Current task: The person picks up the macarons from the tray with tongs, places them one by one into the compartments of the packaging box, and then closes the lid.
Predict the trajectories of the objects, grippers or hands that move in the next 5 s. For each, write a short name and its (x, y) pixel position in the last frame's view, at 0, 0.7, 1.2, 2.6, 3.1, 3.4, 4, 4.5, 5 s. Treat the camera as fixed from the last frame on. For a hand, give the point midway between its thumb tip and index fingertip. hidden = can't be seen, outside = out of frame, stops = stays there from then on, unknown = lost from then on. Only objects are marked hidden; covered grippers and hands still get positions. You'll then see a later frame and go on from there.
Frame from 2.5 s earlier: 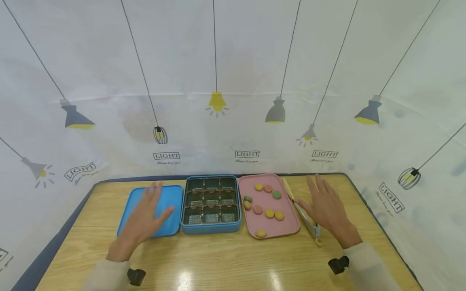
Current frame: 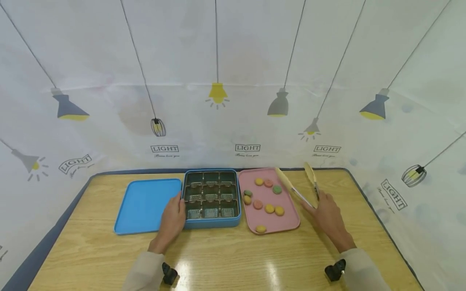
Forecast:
metal tongs with cream tips: (305, 196) (288, 195) (286, 194) (254, 187) (250, 187) (262, 187) (275, 192) (274, 195) (271, 191)
pink macaron: (268, 184) (269, 183) (270, 182) (236, 172) (229, 179) (226, 182) stops
right hand: (306, 195) (293, 199) (292, 199) (259, 193) (256, 192) (266, 191) (281, 196) (280, 200) (276, 198)

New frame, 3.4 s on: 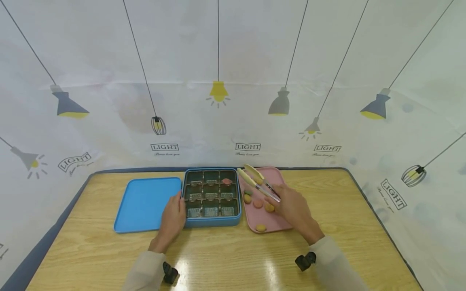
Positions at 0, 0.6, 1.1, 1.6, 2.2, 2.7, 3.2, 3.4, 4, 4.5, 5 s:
metal tongs with cream tips: (263, 186) (275, 192) (274, 194) (271, 190) (255, 195) (251, 200) (265, 196) (269, 199) (271, 198) (271, 196) (257, 197)
yellow macaron: (259, 180) (259, 180) (258, 181) (256, 176) (236, 180) (227, 196) stops
green macaron: (248, 192) (248, 192) (248, 192) (248, 192) hidden hidden hidden hidden (253, 186) (252, 183) (234, 183)
right hand: (267, 190) (281, 195) (280, 199) (276, 197) (263, 199) (260, 204) (271, 200) (274, 204) (277, 205) (276, 203) (265, 202)

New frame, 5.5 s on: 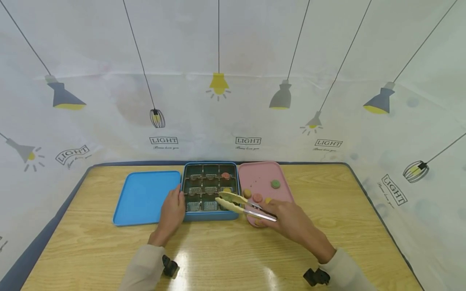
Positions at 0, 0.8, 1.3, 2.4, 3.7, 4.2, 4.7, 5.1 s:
metal tongs with cream tips: (249, 207) (271, 195) (272, 199) (259, 183) (246, 180) (269, 187) (280, 203) (280, 204)
yellow macaron: (248, 193) (248, 193) (248, 191) (237, 169) (211, 176) stops
right hand: (257, 209) (277, 199) (281, 207) (266, 192) (253, 186) (275, 192) (287, 206) (287, 206)

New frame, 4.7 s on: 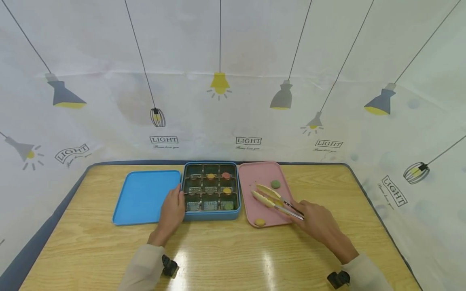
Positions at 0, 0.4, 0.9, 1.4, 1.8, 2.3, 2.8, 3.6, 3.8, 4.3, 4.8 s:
metal tongs with cream tips: (280, 203) (280, 205) (275, 199) (262, 192) (243, 190) (232, 193) (230, 194) (269, 187) (283, 189) (294, 198) (286, 196)
pink macaron: (258, 192) (259, 193) (255, 187) (241, 179) (222, 179) (212, 184) (211, 187) (209, 191) stops
right hand: (287, 206) (287, 207) (283, 204) (269, 196) (252, 196) (242, 198) (240, 199) (275, 192) (287, 193) (299, 201) (292, 200)

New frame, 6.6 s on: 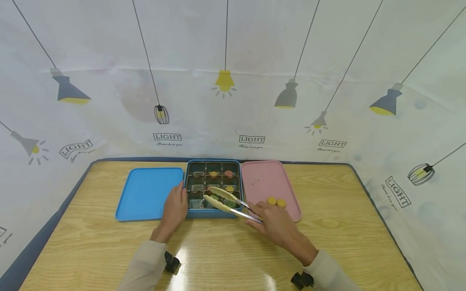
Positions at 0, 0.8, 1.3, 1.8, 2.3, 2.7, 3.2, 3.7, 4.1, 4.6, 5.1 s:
metal tongs with cream tips: (236, 206) (267, 202) (290, 209) (288, 209) (284, 204) (277, 199) (250, 192) (220, 199) (217, 200) (244, 195) (277, 208)
yellow macaron: (272, 200) (272, 200) (272, 200) (270, 199) (265, 192) (257, 185) (230, 179) (199, 188) (194, 203) stops
right hand: (246, 209) (274, 206) (296, 214) (294, 213) (290, 209) (283, 204) (259, 198) (232, 203) (230, 204) (254, 200) (283, 210)

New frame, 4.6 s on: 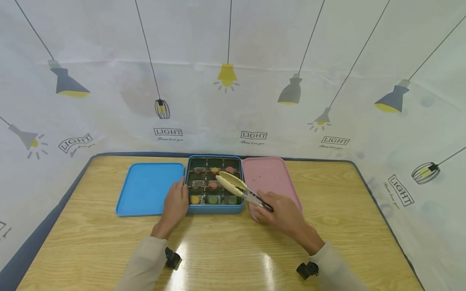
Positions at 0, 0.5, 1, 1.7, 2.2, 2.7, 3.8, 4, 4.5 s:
metal tongs with cream tips: (245, 192) (278, 206) (293, 219) (283, 203) (264, 191) (238, 182) (248, 177) (251, 174) (250, 172)
yellow macaron: (263, 217) (263, 217) (264, 215) (260, 195) (241, 181) (218, 173) (229, 181) stops
right hand: (255, 197) (284, 207) (300, 220) (292, 206) (274, 198) (252, 191) (261, 176) (262, 175) (261, 167)

